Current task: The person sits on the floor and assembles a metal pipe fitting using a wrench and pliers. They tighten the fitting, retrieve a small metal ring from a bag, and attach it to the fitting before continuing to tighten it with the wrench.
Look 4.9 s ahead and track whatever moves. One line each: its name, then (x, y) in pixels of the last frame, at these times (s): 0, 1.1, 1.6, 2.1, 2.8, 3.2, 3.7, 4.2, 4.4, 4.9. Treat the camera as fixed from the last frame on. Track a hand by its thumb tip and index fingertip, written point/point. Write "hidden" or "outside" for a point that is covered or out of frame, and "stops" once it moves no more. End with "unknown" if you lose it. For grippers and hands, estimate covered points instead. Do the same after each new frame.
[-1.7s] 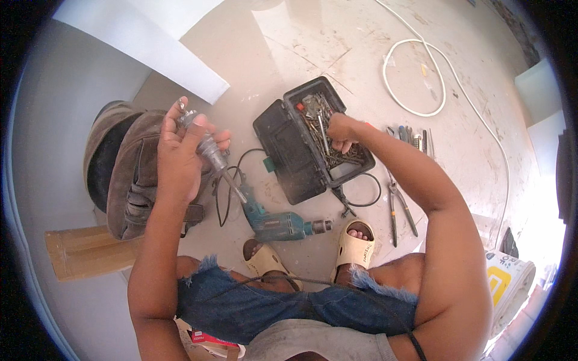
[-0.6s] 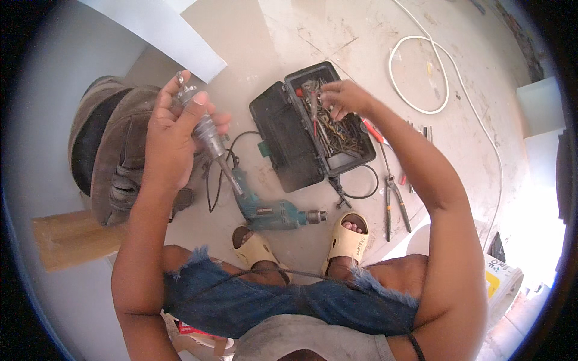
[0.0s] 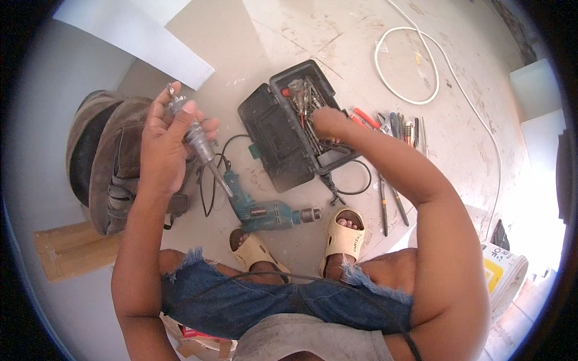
silver hole saw with pilot bit and shank: (196, 137) (196, 139) (196, 140) (215, 148) (236, 154) (229, 151) (223, 149) stops
short dark drill bit: hidden hidden hidden (320, 102) (265, 120) (295, 99) hidden hidden hidden hidden
left hand: (190, 103)/(179, 88) (190, 105)/(181, 89) (194, 107)/(184, 91) (217, 119)/(211, 94) (244, 128)/(242, 105) (236, 124)/(234, 101) (224, 122)/(225, 101) (224, 120)/(225, 98) stops
right hand: (318, 126)/(324, 129) (322, 123)/(321, 123) (323, 126)/(325, 125) (327, 101)/(316, 100) (256, 103)/(260, 104) (284, 88)/(286, 89) (328, 137)/(328, 135) (335, 147)/(332, 142) (338, 121)/(337, 117) (314, 90)/(312, 91)

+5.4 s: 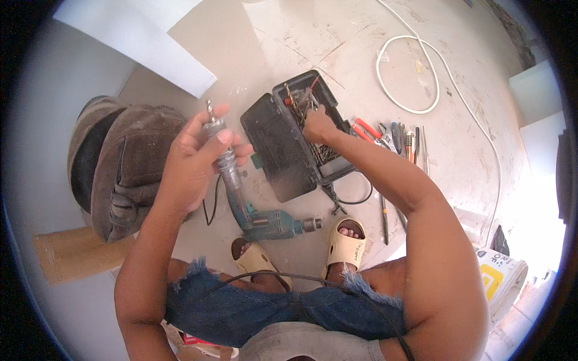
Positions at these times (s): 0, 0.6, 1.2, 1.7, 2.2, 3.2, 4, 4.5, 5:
right hand: (307, 131)/(310, 118) (299, 116)/(307, 106) (298, 145)/(299, 133) (315, 161)/(308, 149) (306, 119)/(309, 117) (312, 137)/(314, 134) (317, 138)/(319, 138) (311, 127)/(317, 124) (312, 119)/(317, 116)

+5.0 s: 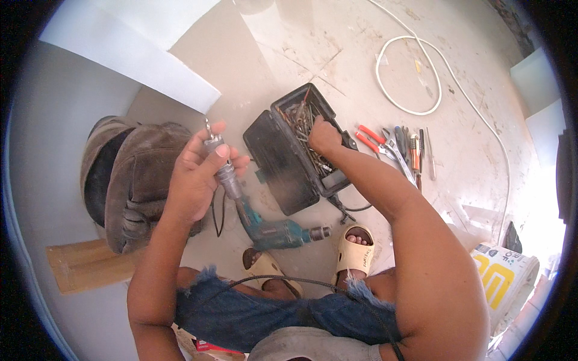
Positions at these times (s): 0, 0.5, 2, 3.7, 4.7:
left hand: (222, 147)/(221, 127) (224, 149)/(222, 128) (234, 150)/(233, 128) (228, 151)/(228, 130) (228, 149)/(230, 127)
right hand: (315, 129)/(320, 125) (310, 123)/(311, 125) (310, 101)/(316, 104) (342, 122)/(340, 123) (331, 121)/(331, 117)

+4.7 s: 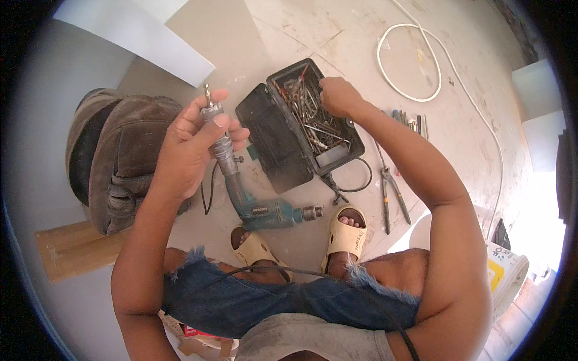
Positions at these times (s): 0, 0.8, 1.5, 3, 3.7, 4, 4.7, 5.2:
silver hole saw with pilot bit and shank: (221, 144) (218, 146) (226, 144) (216, 153) (220, 151) (222, 151) (230, 158) (208, 152)
left hand: (222, 117)/(225, 95) (219, 117)/(221, 96) (229, 115)/(231, 93) (220, 121)/(222, 99) (220, 121)/(220, 97) (225, 120)/(224, 99) (241, 127)/(221, 85) (212, 111)/(214, 89)
right hand: (328, 99)/(328, 95) (330, 118)/(331, 113) (334, 140)/(334, 138) (363, 117)/(371, 120) (378, 146)/(383, 147) (371, 148)/(379, 151) (371, 130)/(382, 132) (330, 123)/(339, 119)

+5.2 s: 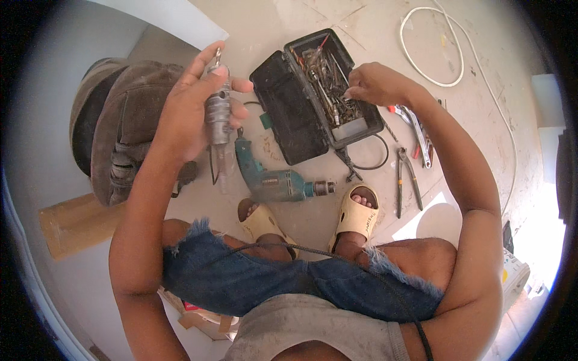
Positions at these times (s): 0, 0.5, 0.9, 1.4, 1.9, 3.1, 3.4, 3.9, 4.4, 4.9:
silver hole saw with pilot bit and shank: (218, 115) (203, 112) (200, 111) (208, 130) (213, 131) (209, 126) (231, 129) (235, 127) (237, 124) (221, 125)
long dark drill bit: (390, 131) (390, 131) (390, 131) (390, 131) (390, 131) (399, 123) (409, 57) (379, 24) (361, 12) (310, 49)
left hand: (223, 70)/(228, 50) (192, 64)/(219, 40) (190, 69)/(226, 45) (223, 89)/(232, 75) (229, 84)/(236, 73) (214, 82)/(230, 71) (236, 87)/(241, 66) (238, 86)/(239, 62) (242, 88)/(243, 62) (244, 84)/(246, 81)
right hand: (350, 94)/(359, 92) (331, 110)/(343, 108) (339, 108)/(349, 105) (412, 80)/(421, 82) (431, 99)/(434, 102) (387, 127)/(386, 127) (383, 80)/(375, 83) (349, 62)/(353, 69) (333, 52)/(330, 60) (302, 89)/(295, 106)

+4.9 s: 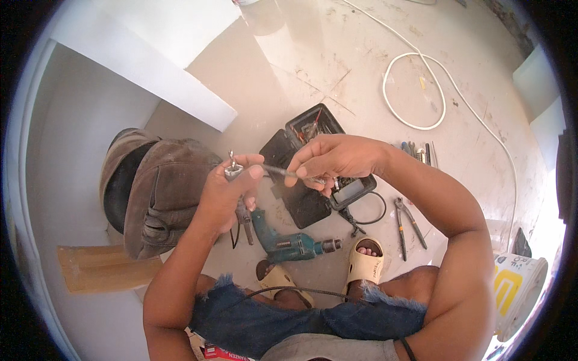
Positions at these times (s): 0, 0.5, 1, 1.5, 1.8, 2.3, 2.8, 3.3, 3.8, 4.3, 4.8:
silver hole saw with pilot bit and shank: (240, 202) (240, 203) (241, 206) (246, 210) (246, 212) (248, 213) (250, 217) (259, 213) (266, 208) (274, 209) (271, 207)
long dark drill bit: (289, 173) (277, 148) (278, 148) (274, 155) (272, 154) (275, 154) (277, 155) (276, 169) (271, 190) (273, 185) (272, 184)
left hand: (256, 171)/(257, 166) (251, 169)/(249, 173) (251, 170)/(253, 174) (255, 174)/(257, 178) (254, 178)/(259, 180) (261, 184)/(259, 188) (271, 189)/(263, 194) (257, 160)/(270, 189) (258, 160)/(277, 174) (279, 195)/(277, 176) (282, 192)/(280, 173)
right hand: (298, 174)/(295, 185) (301, 118)/(283, 134) (302, 117)/(285, 131) (294, 127)/(278, 131) (294, 121)/(277, 130) (295, 122)/(279, 132) (297, 122)/(278, 129) (275, 141)/(277, 150) (268, 171)/(271, 176) (271, 172)/(274, 176) (269, 170)/(276, 176)

